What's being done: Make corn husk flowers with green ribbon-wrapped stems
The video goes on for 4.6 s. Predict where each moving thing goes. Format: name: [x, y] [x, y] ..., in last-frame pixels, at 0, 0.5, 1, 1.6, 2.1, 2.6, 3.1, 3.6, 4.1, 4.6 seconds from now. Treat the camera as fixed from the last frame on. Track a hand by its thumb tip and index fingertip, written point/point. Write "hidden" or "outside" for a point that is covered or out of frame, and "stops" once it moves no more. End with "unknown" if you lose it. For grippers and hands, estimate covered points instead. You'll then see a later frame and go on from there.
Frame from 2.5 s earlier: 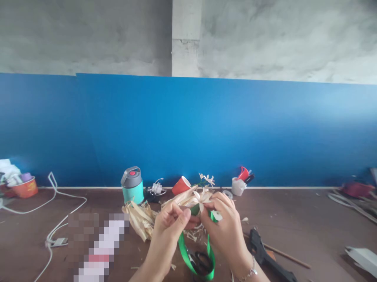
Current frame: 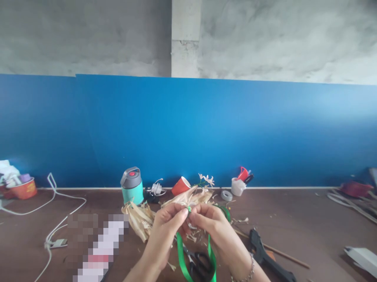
small corn husk flower on a stem: [187, 205] [186, 203] [186, 207] [184, 207] [184, 207] [183, 207] [181, 208] [182, 208] [190, 212] [192, 214]
left hand: [189, 209]/[189, 215] [188, 207]/[190, 215] [190, 210]/[187, 219] [187, 207]/[185, 219] [188, 210]/[186, 223] [189, 209]/[184, 219] [189, 212]/[187, 217] [187, 213]/[186, 213] [195, 218]/[190, 229] [197, 219]/[195, 225]
right hand: [189, 213]/[191, 221] [191, 207]/[193, 222] [195, 216]/[195, 224] [192, 215]/[190, 222] [191, 218]/[196, 229] [190, 213]/[194, 223] [191, 220]/[190, 227] [192, 218]/[192, 224] [192, 219]/[192, 220] [191, 217]/[194, 220]

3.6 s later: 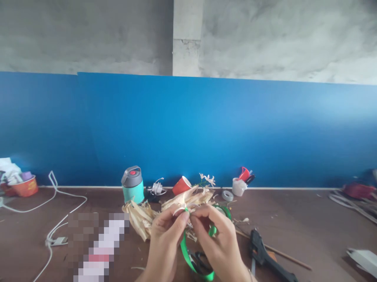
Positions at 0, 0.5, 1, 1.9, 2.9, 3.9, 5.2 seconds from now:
small corn husk flower on a stem: [183, 208] [191, 212] [194, 214] [194, 213] [189, 210] [189, 209] [187, 207]
left hand: [189, 213]/[188, 213] [197, 218]/[191, 229] [198, 219]/[196, 225] [194, 217]/[191, 230] [189, 220]/[194, 226] [192, 212]/[191, 222] [191, 213]/[190, 219]
right hand: [193, 217]/[193, 223] [193, 219]/[193, 220] [193, 217]/[196, 220] [195, 216]/[198, 223] [197, 217]/[195, 222] [193, 218]/[196, 231] [195, 219]/[198, 232]

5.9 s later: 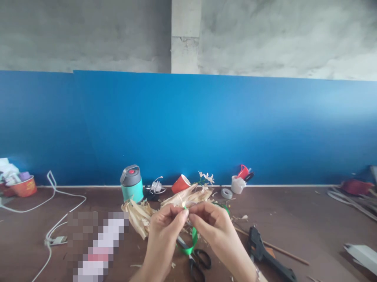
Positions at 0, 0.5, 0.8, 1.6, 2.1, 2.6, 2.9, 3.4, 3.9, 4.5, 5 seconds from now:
small corn husk flower on a stem: [184, 205] [179, 202] [179, 204] [180, 204] [182, 203] [184, 204] [181, 202] [179, 203] [177, 200] [180, 202] [178, 203]
green ribbon strip: [192, 245] [188, 250] [185, 252] [187, 252] [189, 245] [191, 244] [192, 241] [185, 242] [184, 236] [187, 241] [188, 240]
left hand: [188, 209]/[185, 218] [185, 205]/[182, 213] [185, 207]/[183, 215] [186, 209]/[183, 218] [191, 206]/[191, 221] [192, 208]/[189, 216] [189, 207]/[187, 211] [189, 209]/[182, 215] [187, 206]/[186, 217] [187, 208]/[182, 218] [188, 209]/[184, 216]
right hand: [188, 213]/[188, 218] [193, 215]/[192, 221] [191, 215]/[187, 221] [193, 215]/[192, 224] [194, 211]/[193, 223] [194, 213]/[200, 222] [192, 210]/[197, 220] [193, 215]/[194, 226] [189, 207]/[189, 220] [192, 215]/[199, 226] [190, 211]/[195, 220]

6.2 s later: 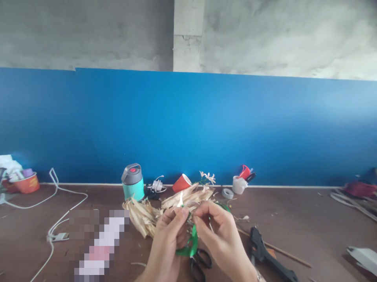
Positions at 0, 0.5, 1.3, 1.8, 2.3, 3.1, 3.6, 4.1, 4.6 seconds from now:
green ribbon strip: [191, 245] [188, 250] [190, 239] [188, 249] [186, 245] [183, 243] [190, 243] [187, 254] [187, 251]
left hand: [188, 207]/[179, 225] [189, 209]/[181, 224] [193, 210]/[190, 219] [190, 208]/[185, 220] [187, 205]/[181, 219] [192, 208]/[191, 220] [190, 209]/[186, 216] [190, 208]/[181, 224] [189, 210]/[183, 222]
right hand: [194, 217]/[199, 227] [197, 217]/[194, 228] [193, 213]/[196, 224] [195, 214]/[195, 225] [192, 213]/[188, 221] [193, 217]/[194, 222] [192, 213]/[198, 222] [195, 216]/[192, 228] [197, 216]/[194, 230]

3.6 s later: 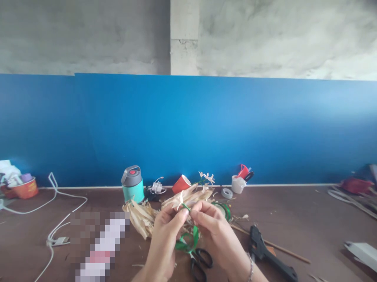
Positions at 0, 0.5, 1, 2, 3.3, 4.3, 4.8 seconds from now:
small corn husk flower on a stem: [181, 203] [179, 202] [179, 202] [181, 202] [180, 203] [189, 208] [195, 205]
green ribbon strip: [190, 241] [187, 252] [187, 249] [185, 249] [188, 251] [192, 245] [191, 243]
left hand: [189, 208]/[186, 215] [189, 207]/[180, 223] [188, 209]/[182, 221] [191, 208]/[190, 221] [189, 209]/[183, 220] [195, 216]/[191, 227] [197, 218]/[196, 227]
right hand: [191, 212]/[197, 220] [195, 215]/[192, 227] [196, 215]/[194, 228] [193, 214]/[195, 224] [195, 214]/[194, 226] [190, 213]/[186, 222] [192, 208]/[196, 220]

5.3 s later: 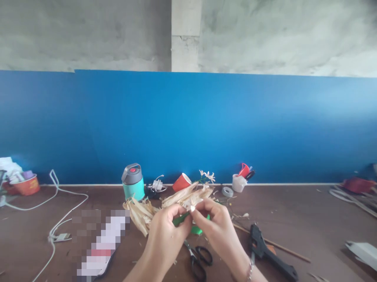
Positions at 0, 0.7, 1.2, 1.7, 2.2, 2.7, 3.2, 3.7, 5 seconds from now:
green ribbon strip: [193, 227] [195, 230] [187, 234] [193, 230] [187, 234] [188, 233] [195, 228] [196, 228] [183, 249]
left hand: [194, 215]/[193, 225] [195, 214]/[194, 225] [193, 214]/[200, 220] [198, 218]/[197, 225] [197, 218]/[192, 226] [198, 219]/[194, 227] [198, 218]/[191, 230] [198, 216]/[197, 225] [202, 222]/[203, 230]
right hand: [192, 210]/[193, 218] [191, 205]/[195, 214] [192, 208]/[198, 216] [191, 207]/[198, 216] [190, 208]/[194, 215] [191, 212]/[195, 219] [191, 210]/[196, 224] [193, 206]/[197, 217] [192, 216]/[203, 218]

